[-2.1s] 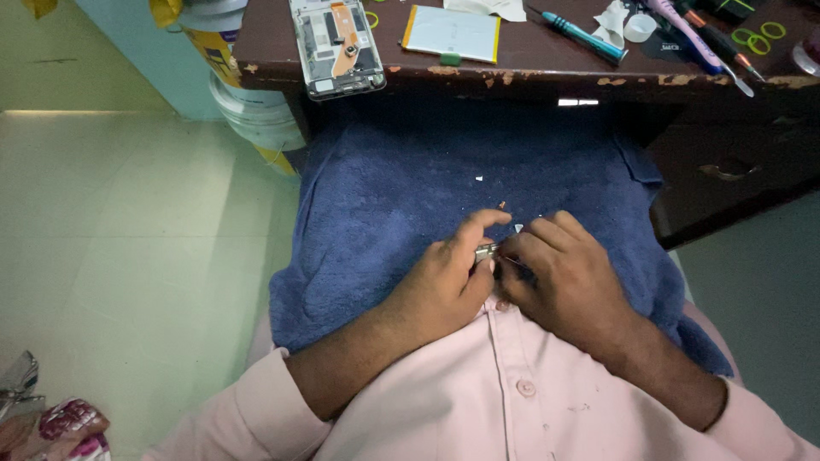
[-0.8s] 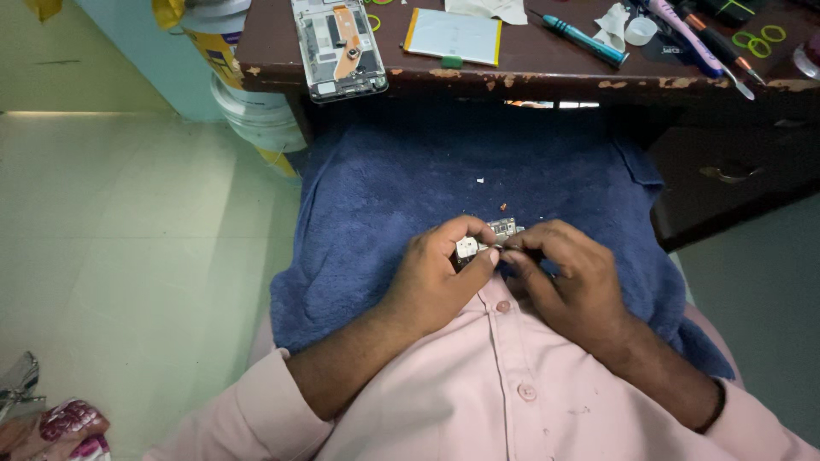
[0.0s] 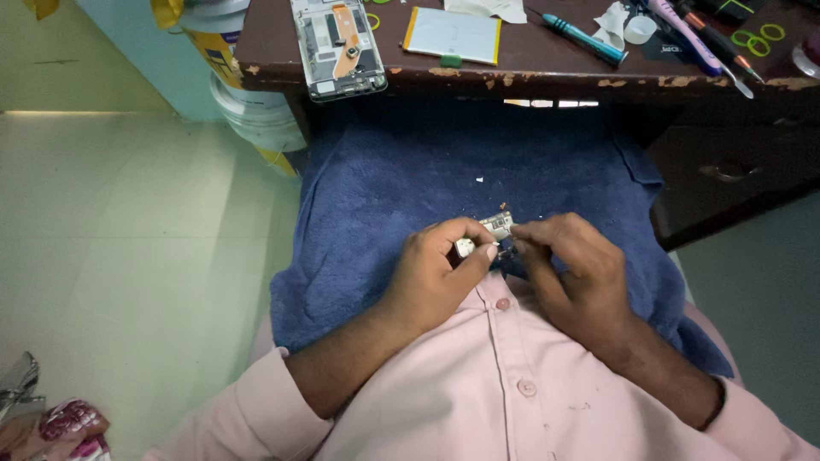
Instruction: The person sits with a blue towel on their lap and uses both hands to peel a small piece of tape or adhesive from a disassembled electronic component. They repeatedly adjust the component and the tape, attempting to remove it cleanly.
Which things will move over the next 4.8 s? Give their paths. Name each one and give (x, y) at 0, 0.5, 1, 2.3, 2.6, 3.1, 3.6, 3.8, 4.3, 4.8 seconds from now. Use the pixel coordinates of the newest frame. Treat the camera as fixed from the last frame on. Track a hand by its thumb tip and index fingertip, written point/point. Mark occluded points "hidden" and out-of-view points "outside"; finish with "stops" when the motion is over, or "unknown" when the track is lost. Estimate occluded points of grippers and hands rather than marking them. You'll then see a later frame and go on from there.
left hand: (490, 253)/(490, 248) (489, 253)/(499, 242) (481, 251)/(497, 241) (481, 240)/(478, 205) (482, 241)/(483, 204) (478, 239)/(485, 200) (481, 240)/(484, 196) (483, 248)/(484, 197) (491, 253)/(491, 200) (487, 255)/(488, 195)
right hand: (523, 247)/(519, 233) (515, 259)/(519, 249) (536, 237)/(537, 238) (524, 248)/(522, 227) (517, 250)/(520, 239) (517, 249)/(520, 241) (515, 251)/(523, 243) (516, 250)/(522, 242) (515, 255)/(519, 245) (517, 247)/(513, 238)

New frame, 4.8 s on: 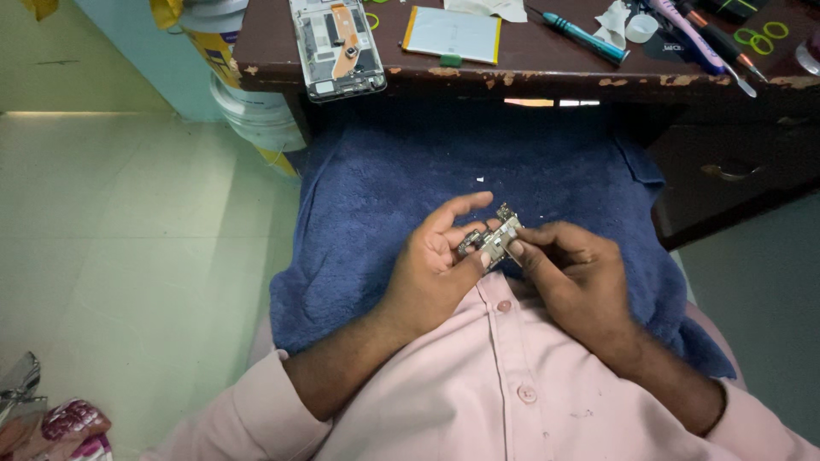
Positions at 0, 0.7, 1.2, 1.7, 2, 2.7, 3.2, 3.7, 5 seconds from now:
small phone circuit board: (491, 239) (492, 237) (496, 251) (484, 248) (478, 254) stops
left hand: (487, 257)/(489, 197) (489, 259)/(497, 203) (496, 267)/(516, 221) (494, 248)/(499, 233) (497, 247)/(497, 242) (488, 249)/(486, 251) stops
right hand: (518, 248)/(513, 240) (507, 252)/(509, 245) (514, 261)/(519, 256) (517, 251)/(513, 239) (507, 258)/(504, 241) (560, 158)/(578, 116) (558, 157)/(562, 127) (557, 159)/(563, 140) (557, 145)/(559, 131)

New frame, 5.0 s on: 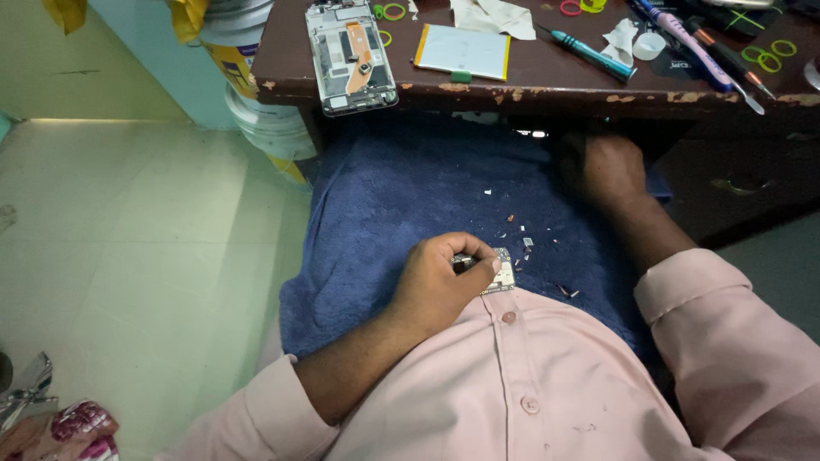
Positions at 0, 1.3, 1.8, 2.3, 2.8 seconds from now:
right hand: (563, 162)/(565, 147) (577, 147)/(589, 133) (534, 199)/(530, 188) (509, 265)/(504, 246) (527, 250)/(530, 237)

